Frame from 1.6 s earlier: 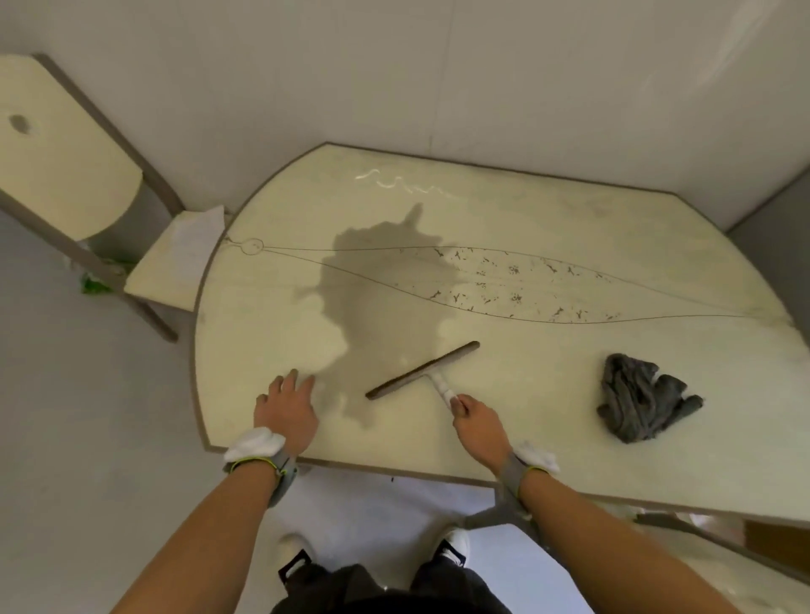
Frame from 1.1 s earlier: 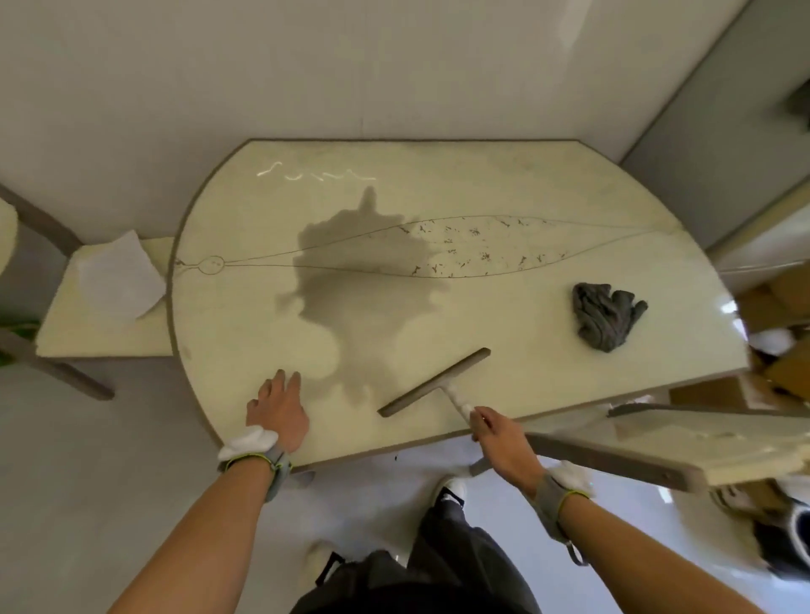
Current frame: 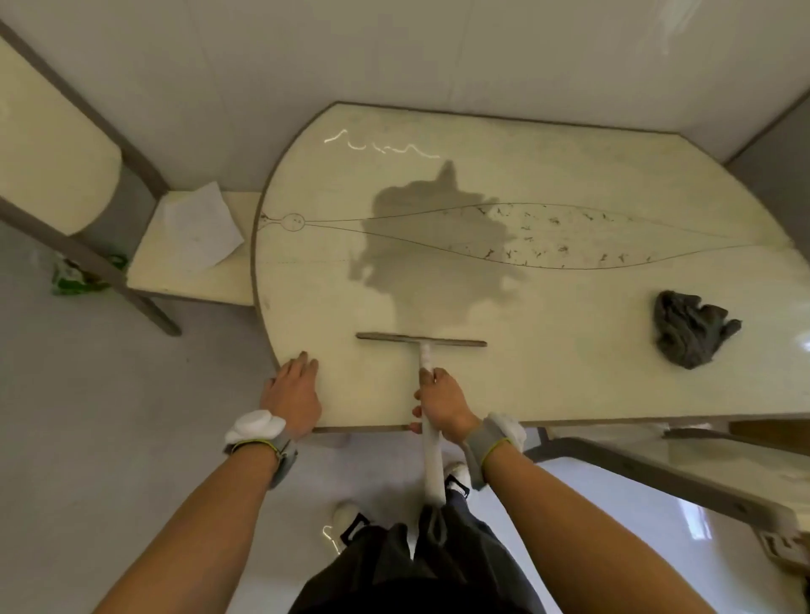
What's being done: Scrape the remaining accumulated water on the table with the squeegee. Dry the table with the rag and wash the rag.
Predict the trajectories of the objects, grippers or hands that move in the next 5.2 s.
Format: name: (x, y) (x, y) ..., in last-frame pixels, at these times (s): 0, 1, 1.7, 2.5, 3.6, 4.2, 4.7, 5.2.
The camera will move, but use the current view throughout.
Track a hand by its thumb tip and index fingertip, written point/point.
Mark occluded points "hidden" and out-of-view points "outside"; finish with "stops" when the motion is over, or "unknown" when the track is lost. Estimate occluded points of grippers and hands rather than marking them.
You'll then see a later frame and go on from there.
squeegee with white handle: (425, 352) (679, 391) (647, 403) stops
dark gray rag: (691, 329) (691, 329) (695, 329) (628, 315) (585, 284) (572, 249) (427, 288) (416, 323)
left hand: (309, 388)/(313, 355) (500, 338)/(504, 313) (622, 332)/(619, 314) (602, 293)/(567, 291) (611, 299)/(595, 267) (595, 238)/(592, 221) (408, 283)/(394, 281) (406, 358)/(385, 314)
right hand: (422, 370)/(418, 385) (738, 404)/(733, 435) (714, 332)/(722, 347) (640, 330)/(639, 312) (612, 281)/(619, 257) (582, 317)/(587, 252) (491, 309)/(494, 281) (480, 344)/(477, 311)

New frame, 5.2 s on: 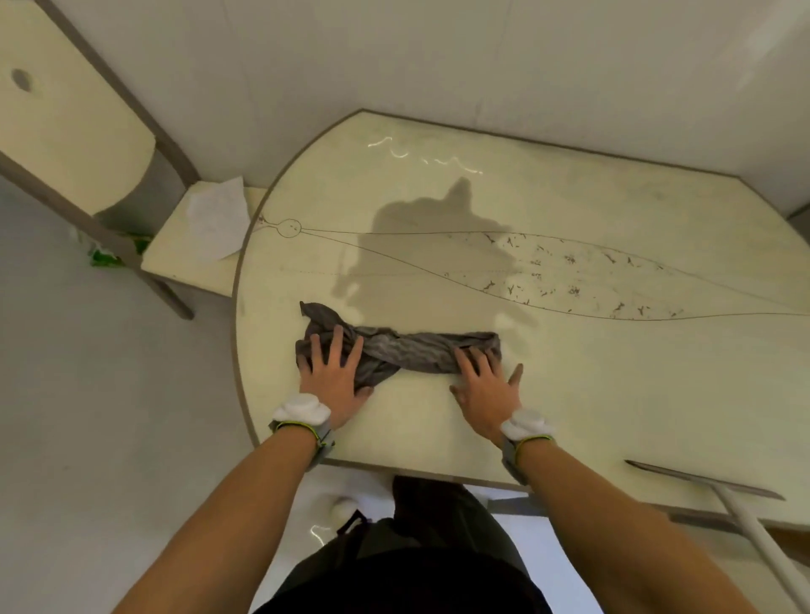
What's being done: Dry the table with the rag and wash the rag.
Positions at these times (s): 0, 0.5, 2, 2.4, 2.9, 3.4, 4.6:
dark gray rag: (395, 351) (440, 314) (449, 226) (431, 228) (450, 158) (434, 181) (432, 238)
left hand: (371, 389)/(357, 338) (391, 310)/(382, 287) (410, 199)/(411, 199) (399, 245)/(406, 214) (418, 155)/(420, 144) (403, 190)/(408, 174) (425, 271)/(409, 212)
right hand: (455, 386)/(458, 349) (504, 319)/(517, 292) (484, 212)/(476, 213) (463, 258)/(456, 234) (482, 147)/(472, 149) (468, 199)/(464, 181) (468, 236)/(450, 211)

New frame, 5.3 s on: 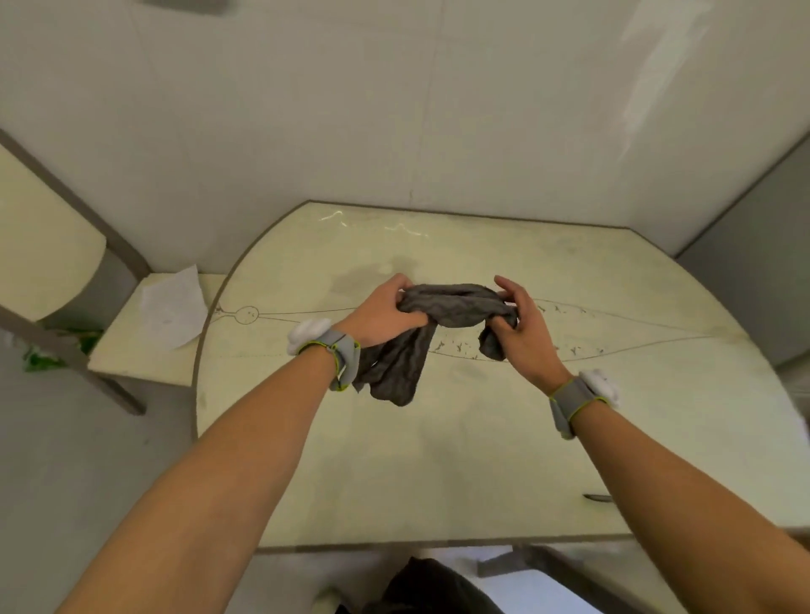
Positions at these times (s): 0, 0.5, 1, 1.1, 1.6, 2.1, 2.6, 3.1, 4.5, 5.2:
dark gray rag: (437, 317) (472, 326) (487, 369) (493, 398) outside hidden outside outside outside outside
left hand: (427, 318)/(416, 303) (494, 304)/(482, 280) (508, 347)/(500, 329) (516, 379)/(518, 370) outside unknown
right hand: (497, 319)/(498, 282) (435, 360)/(447, 337) (448, 390)/(463, 385) (433, 405)/(453, 402) outside unknown

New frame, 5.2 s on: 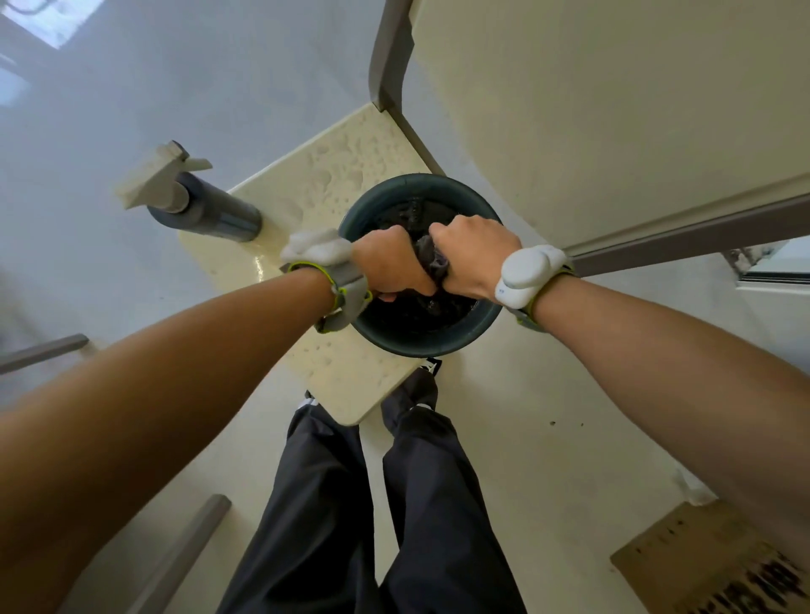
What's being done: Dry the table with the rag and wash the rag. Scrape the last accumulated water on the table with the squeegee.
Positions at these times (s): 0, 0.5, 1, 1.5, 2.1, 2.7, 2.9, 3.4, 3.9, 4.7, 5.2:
dark gray rag: (429, 257) (439, 270) (414, 298) (432, 267) (392, 320) outside outside outside outside outside outside
left hand: (431, 289)/(408, 275) (430, 286)/(418, 251) (467, 314)/(451, 326) (429, 272)/(416, 236) (408, 382)/(345, 334) outside unknown
right hand: (448, 262)/(446, 243) (449, 291)/(451, 257) (449, 267)/(419, 242) (443, 277)/(442, 266) (461, 305)/(451, 272) outside outside outside outside outside outside

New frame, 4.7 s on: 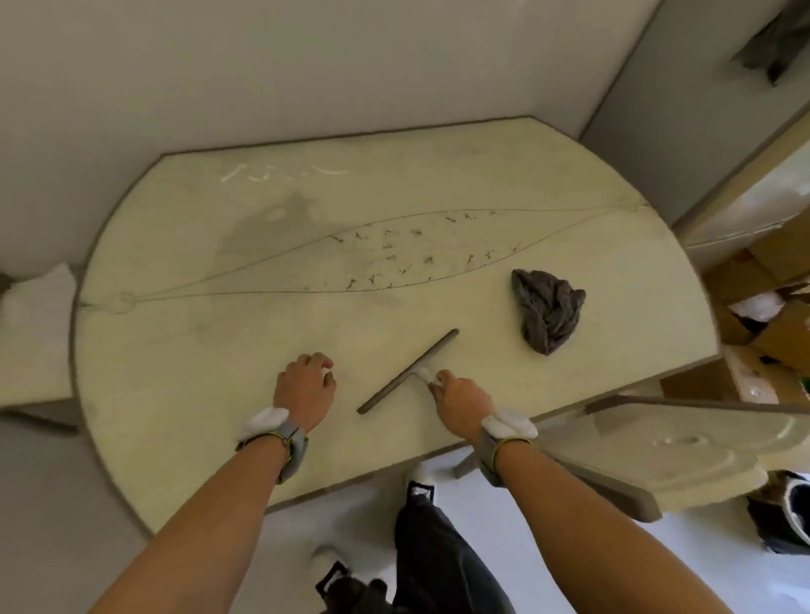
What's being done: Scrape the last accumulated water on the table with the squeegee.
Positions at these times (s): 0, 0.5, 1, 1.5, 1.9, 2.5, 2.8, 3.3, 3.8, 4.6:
squeegee with white handle: (421, 373) (362, 289) (366, 265) (393, 225) (336, 267) (313, 164) (298, 188) (291, 239) (243, 219) (174, 269)
left hand: (328, 373)/(330, 365) (282, 338)/(279, 328) (292, 305)/(284, 298) (279, 313)/(265, 300) (262, 305)/(248, 292) (243, 276)/(233, 263) (225, 273)/(210, 260) (230, 287)/(214, 275) (184, 316)/(164, 307) (130, 377)/(117, 361)
right hand: (432, 380)/(438, 381) (378, 284)/(384, 288) (378, 256)/(382, 262) (402, 212)/(405, 217) (343, 251)/(341, 254) (310, 159)/(313, 177) (296, 192)/(300, 204) (291, 253)/(294, 256) (243, 224)/(248, 239) (181, 266)/(188, 280)

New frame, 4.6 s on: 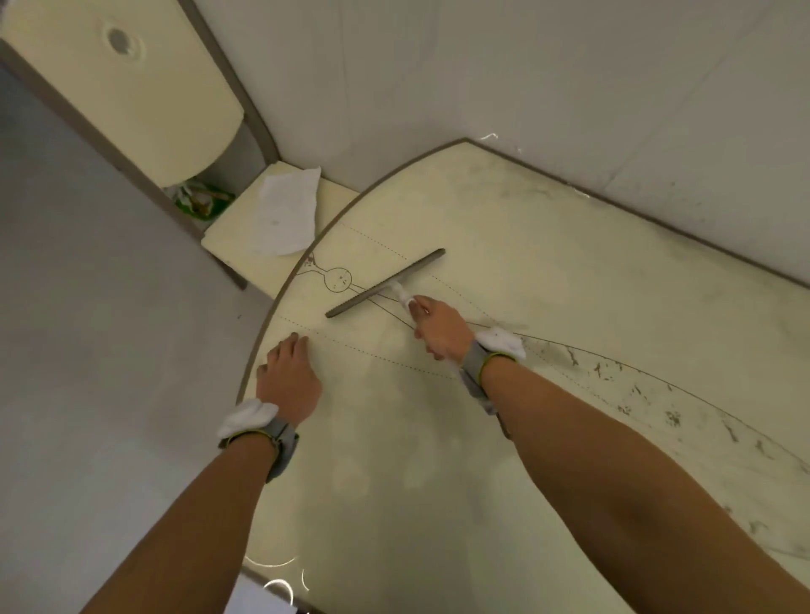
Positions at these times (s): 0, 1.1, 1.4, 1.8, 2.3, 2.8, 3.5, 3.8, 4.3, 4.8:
squeegee with white handle: (400, 291) (384, 411) (432, 424) (414, 501) (499, 416) (430, 358) (519, 270) (509, 346) (589, 371) (528, 432)
left hand: (299, 366)/(300, 336) (267, 440)/(284, 414) (281, 457)/(293, 430) (281, 464)/(288, 437) (338, 423)/(346, 399) (337, 371)/(343, 345) (396, 344)/(398, 318) (405, 357)/(407, 332) (413, 385)/(416, 357) (433, 395)/(437, 368)
right hand: (410, 298)/(404, 307) (416, 408)/(422, 413) (465, 413)/(453, 406) (434, 480)/(419, 472) (520, 399)/(513, 397) (455, 361)/(456, 365) (519, 272)/(512, 293) (502, 359)/(499, 367) (573, 380)/(574, 383) (515, 443)/(503, 451)

